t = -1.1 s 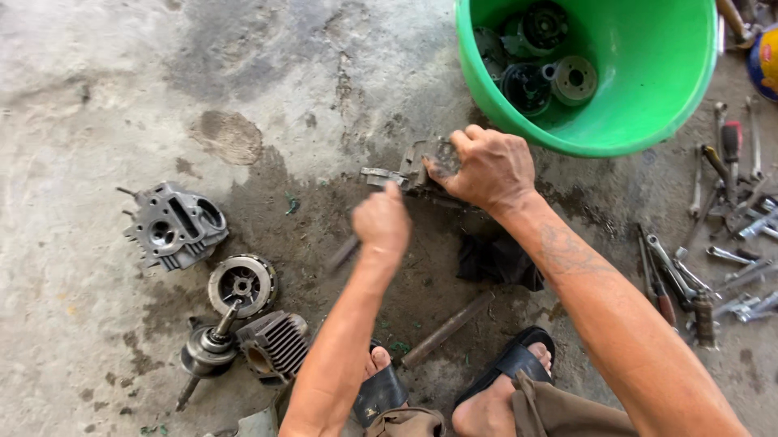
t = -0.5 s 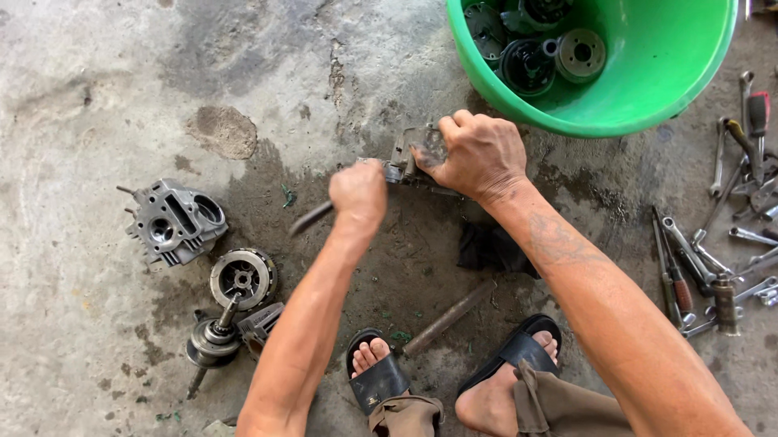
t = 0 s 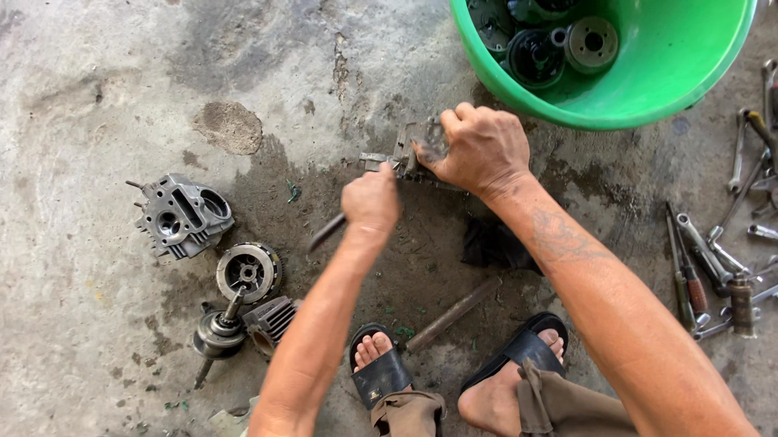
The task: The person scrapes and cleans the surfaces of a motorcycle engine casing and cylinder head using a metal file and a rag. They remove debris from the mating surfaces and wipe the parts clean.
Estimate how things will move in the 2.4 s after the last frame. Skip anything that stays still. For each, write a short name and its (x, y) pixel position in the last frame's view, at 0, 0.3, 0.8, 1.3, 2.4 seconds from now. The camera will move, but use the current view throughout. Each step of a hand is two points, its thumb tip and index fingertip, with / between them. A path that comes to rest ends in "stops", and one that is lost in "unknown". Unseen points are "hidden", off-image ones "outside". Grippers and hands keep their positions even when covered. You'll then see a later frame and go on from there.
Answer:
metal file: (334, 226) (304, 216) (359, 176) (368, 234) (307, 228)
grey metal engine casing half: (417, 157) (420, 150) (420, 151) (429, 174) (374, 235)
left hand: (383, 185)/(385, 182) (352, 166)/(353, 173) (359, 171)/(362, 180) (376, 231)/(375, 222) (307, 245)/(309, 235)
right hand: (410, 147)/(453, 132) (407, 143)/(452, 133) (407, 145)/(451, 132) (432, 177)/(481, 159) (395, 239)/(415, 220)

